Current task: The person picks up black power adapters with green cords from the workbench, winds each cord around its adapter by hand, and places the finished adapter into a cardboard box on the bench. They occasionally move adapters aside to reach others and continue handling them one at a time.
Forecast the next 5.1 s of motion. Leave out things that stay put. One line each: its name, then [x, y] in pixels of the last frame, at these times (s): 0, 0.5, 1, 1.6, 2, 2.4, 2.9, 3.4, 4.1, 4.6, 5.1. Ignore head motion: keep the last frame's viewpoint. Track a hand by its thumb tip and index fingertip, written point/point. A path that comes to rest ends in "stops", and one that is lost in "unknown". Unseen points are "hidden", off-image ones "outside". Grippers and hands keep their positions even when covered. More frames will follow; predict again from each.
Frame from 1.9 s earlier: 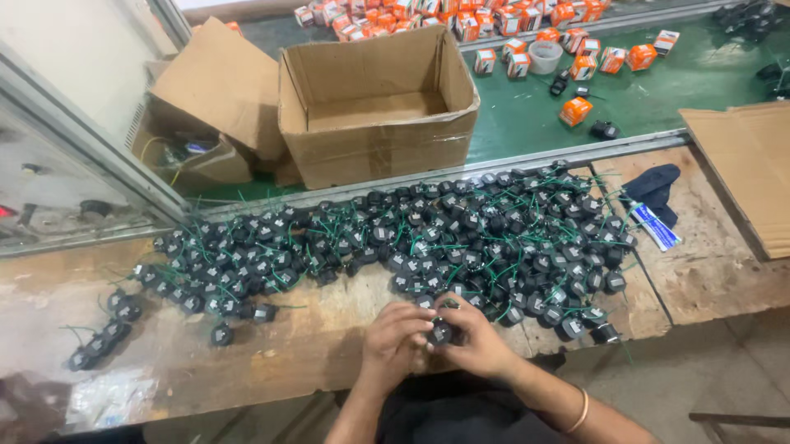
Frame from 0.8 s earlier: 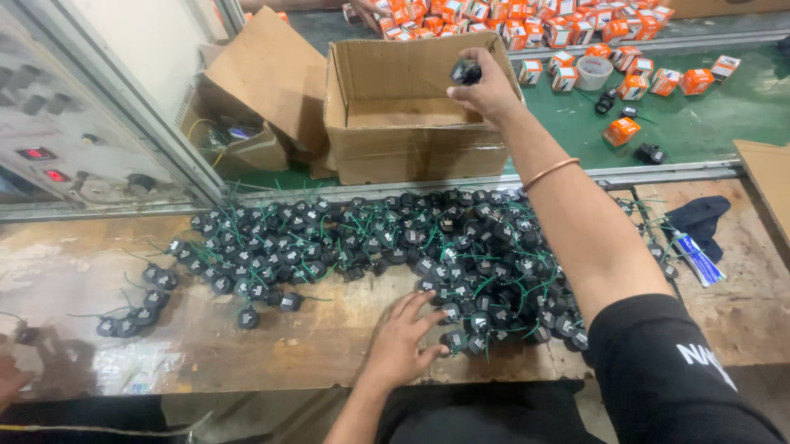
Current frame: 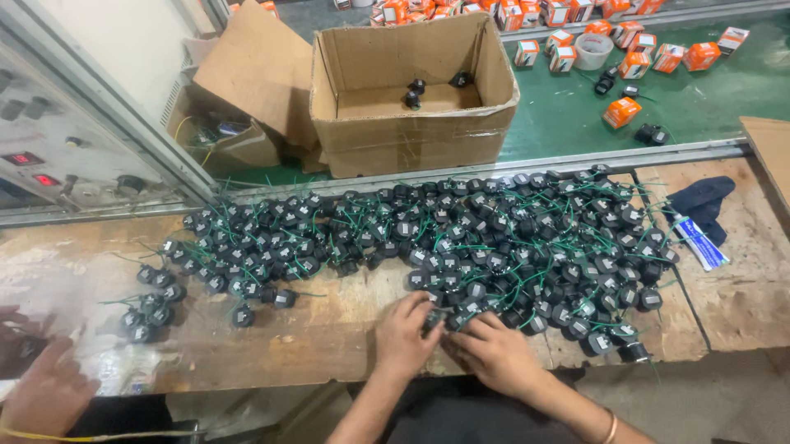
black adapter with green cord: [432, 321] [365, 355] [436, 363] [432, 359] [421, 366] [416, 366] hidden hidden hidden hidden [418, 375]
left hand: [439, 329]/[431, 307] [353, 345]/[363, 326] [433, 341]/[437, 330] [318, 294]/[309, 285] [343, 289]/[323, 275] [313, 312]/[279, 295] [341, 270]/[319, 253] [269, 259]/[259, 250] [304, 262]/[282, 249] [307, 295]/[284, 278] [341, 344]/[328, 337]
right hand: [462, 365]/[452, 345] [454, 379]/[446, 362] [428, 373]/[418, 343] [416, 375]/[417, 355] [418, 378]/[400, 363] [412, 383]/[400, 368] [392, 397]/[371, 387] [381, 384]/[360, 371] [382, 391]/[363, 386] [382, 393]/[366, 386] [409, 390]/[401, 380]

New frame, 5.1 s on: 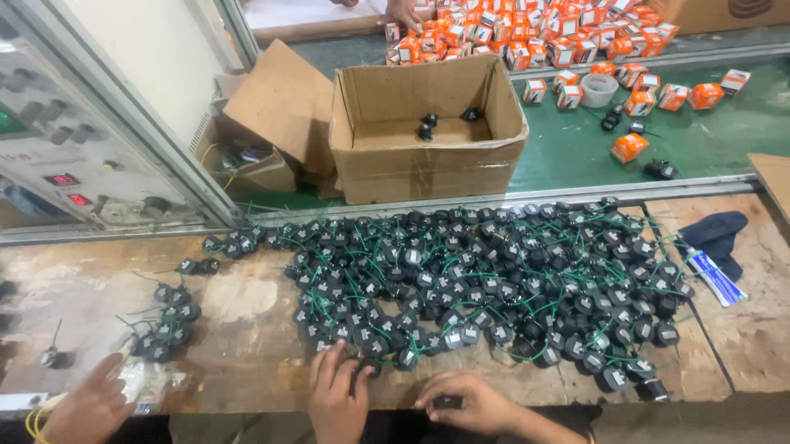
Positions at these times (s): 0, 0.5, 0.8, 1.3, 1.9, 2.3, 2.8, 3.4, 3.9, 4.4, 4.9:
black adapter with green cord: [447, 402] [460, 383] [450, 382] [452, 383] [461, 126] [487, 134] stops
black adapter with green cord: [368, 366] [380, 367] [371, 366] [371, 366] [358, 372] [364, 369] [429, 382] [458, 391] [451, 405] [456, 388] [452, 380]
left hand: [365, 368]/[353, 359] [376, 372]/[366, 361] [447, 360]/[450, 351] [432, 382]/[418, 376] [369, 364]/[362, 359] [371, 376]/[357, 363] [423, 369]/[428, 363] [454, 381]/[441, 376] [345, 347]/[338, 332] [320, 367]/[327, 347] [448, 367]/[452, 360]
right hand: [431, 418]/[423, 407] [443, 403]/[430, 361] [445, 402]/[435, 372] [439, 403]/[431, 369] [449, 111]/[450, 102] [437, 282]/[429, 271] [447, 403]/[439, 352] [448, 402]/[441, 377] [446, 413]/[426, 397] [440, 402]/[430, 381] [442, 396]/[434, 371]

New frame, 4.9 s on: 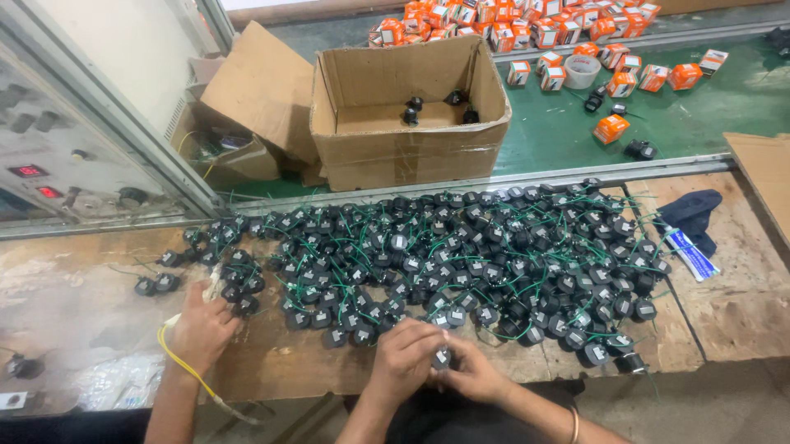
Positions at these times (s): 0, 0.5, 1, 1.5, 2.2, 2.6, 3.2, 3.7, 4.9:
black adapter with green cord: [441, 358] [443, 359] [439, 365] [446, 365] hidden hidden [443, 354] [441, 351] [439, 95]
black adapter with green cord: [334, 337] [334, 337] [335, 346] [432, 361] [444, 364] [446, 369] [463, 359] [464, 357] [445, 100]
left hand: [436, 344]/[441, 337] [399, 344]/[385, 346] [347, 345]/[327, 332] [433, 359]/[430, 341] [394, 357]/[380, 351] [364, 338]/[362, 327] [335, 327]/[333, 317] [426, 349]/[431, 341] [366, 344]/[362, 330]
right hand: [431, 373]/[423, 351] [427, 380]/[427, 351] [429, 373]/[417, 360] [432, 379]/[428, 334] [426, 390]/[430, 364] [423, 391]/[427, 374] [439, 379]/[426, 346] [435, 372]/[432, 343] [435, 108]/[440, 98]

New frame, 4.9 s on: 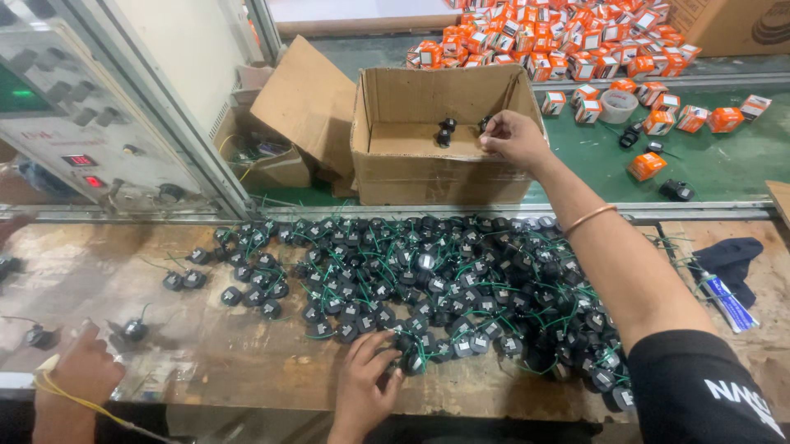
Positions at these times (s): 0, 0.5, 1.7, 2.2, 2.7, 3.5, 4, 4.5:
black adapter with green cord: [486, 127] [503, 133] stops
black adapter with green cord: [388, 370] [366, 379] [460, 414] [458, 416] [465, 407] [468, 383] stops
black adapter with green cord: hidden hidden hidden [320, 343] [328, 336] [335, 337] [335, 337] [327, 344]
left hand: [396, 372]/[394, 357] [371, 369]/[375, 348] [354, 351]/[338, 331] [335, 346]/[304, 336] [339, 343]/[319, 328] [461, 384]/[454, 373] [324, 336]/[299, 320] [323, 337]/[317, 326]
right hand: [481, 140]/[487, 130] [481, 420]/[466, 395] [461, 427]/[442, 400] [457, 429]/[442, 413] [454, 420]/[443, 401] [459, 403]/[453, 374] [456, 408]/[448, 360] [452, 397]/[444, 388]

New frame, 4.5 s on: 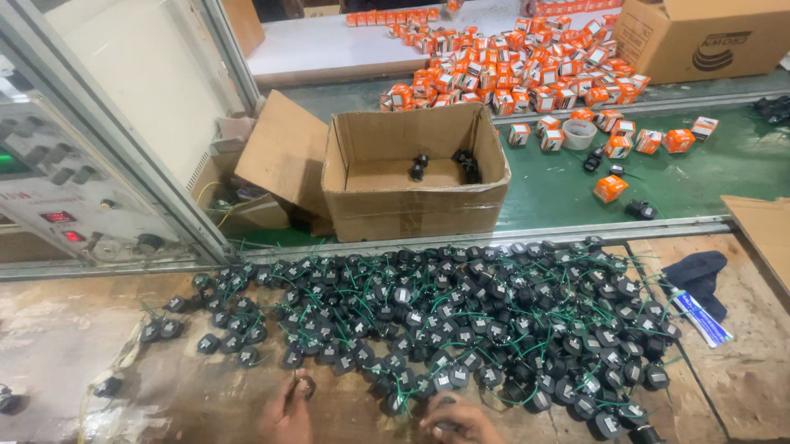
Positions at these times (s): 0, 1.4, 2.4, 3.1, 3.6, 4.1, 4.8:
black adapter with green cord: [447, 424] [472, 258] [407, 183] stops
black adapter with green cord: hidden [342, 365] [345, 397] [448, 422] [434, 436] [439, 437] hidden
black adapter with green cord: hidden hidden hidden [336, 360] [336, 360] [313, 380] [441, 422]
left hand: [301, 379]/[295, 368] [323, 380]/[305, 360] [353, 396]/[351, 381] [443, 412]/[454, 398] [398, 412]/[384, 400] [326, 375]/[308, 363] [428, 411]/[434, 403]
right hand: [432, 434]/[424, 425] [446, 280]/[459, 267] outside [439, 438]/[433, 417] outside/[424, 429] outside/[420, 432] [432, 437]/[426, 403]

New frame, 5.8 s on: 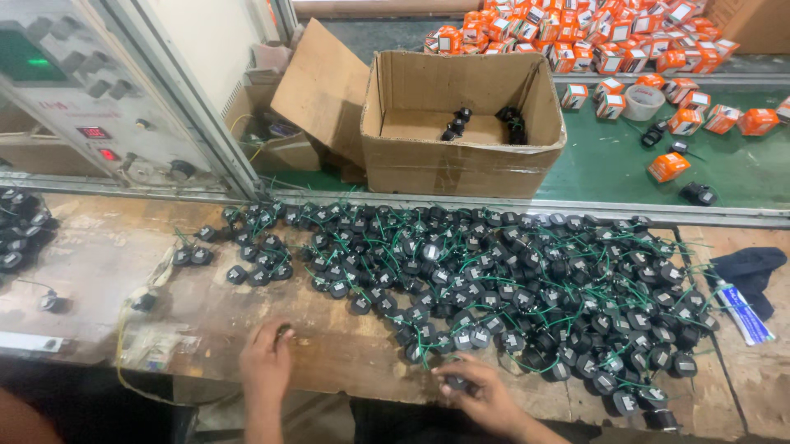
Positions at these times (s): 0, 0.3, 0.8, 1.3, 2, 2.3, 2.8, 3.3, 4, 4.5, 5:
black adapter with green cord: [284, 333] [423, 355] [450, 366] [479, 378] [525, 269] [513, 112] hidden hidden hidden hidden hidden
black adapter with green cord: hidden hidden hidden hidden hidden hidden hidden [311, 321] [418, 361] [460, 384] [469, 385]
left hand: [288, 334]/[284, 321] [431, 346]/[422, 337] [474, 366]/[479, 352] [470, 357]/[472, 352] [304, 280]/[293, 277] [302, 264]/[283, 252] [346, 305]/[349, 289] [299, 332]/[303, 305] [414, 336]/[407, 322] [462, 374]/[443, 368] [287, 306]/[269, 296]
right hand: [444, 387]/[437, 371] [449, 385]/[454, 341] [458, 371]/[456, 355] [452, 392]/[460, 353] [488, 286]/[513, 272] [514, 113]/[519, 93] [462, 420]/[452, 412] [445, 404]/[442, 399] [455, 394]/[452, 341] [446, 389]/[449, 372] [449, 388]/[457, 374]

